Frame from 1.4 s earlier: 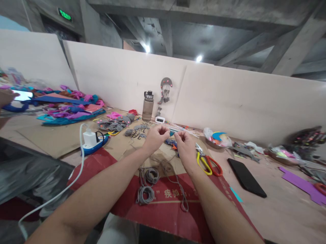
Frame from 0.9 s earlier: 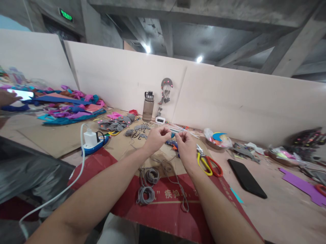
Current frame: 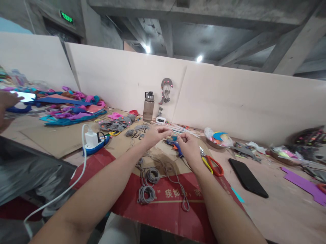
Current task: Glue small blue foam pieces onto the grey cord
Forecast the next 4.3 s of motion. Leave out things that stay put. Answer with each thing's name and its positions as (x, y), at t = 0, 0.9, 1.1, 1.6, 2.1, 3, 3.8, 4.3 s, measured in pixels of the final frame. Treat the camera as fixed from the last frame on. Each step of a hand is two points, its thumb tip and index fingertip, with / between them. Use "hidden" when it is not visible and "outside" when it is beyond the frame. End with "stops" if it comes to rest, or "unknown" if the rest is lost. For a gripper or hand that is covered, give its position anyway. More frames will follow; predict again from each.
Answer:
small blue foam piece: (175, 138) (171, 139) (172, 139) (174, 139) (173, 140) (140, 115) (162, 126) (160, 126)
long grey cord: (172, 167) (174, 167) (174, 167) (175, 168) (174, 167) (156, 149) (154, 154) (153, 152)
blue hot glue gun: (176, 145) (176, 145) (176, 145) (176, 145) hidden hidden hidden (183, 130)
left hand: (172, 132)/(173, 134) (169, 138)/(170, 140) (170, 138)/(171, 139) (176, 137)/(174, 139) (174, 139)/(174, 139) (140, 115)/(138, 117) (162, 124)/(160, 126) (160, 124)/(158, 127)
right hand: (178, 137)/(178, 140) (174, 140)/(174, 135) (173, 137)/(174, 136) (176, 136)/(175, 140) (174, 137)/(174, 140) (168, 146)/(164, 158) unknown

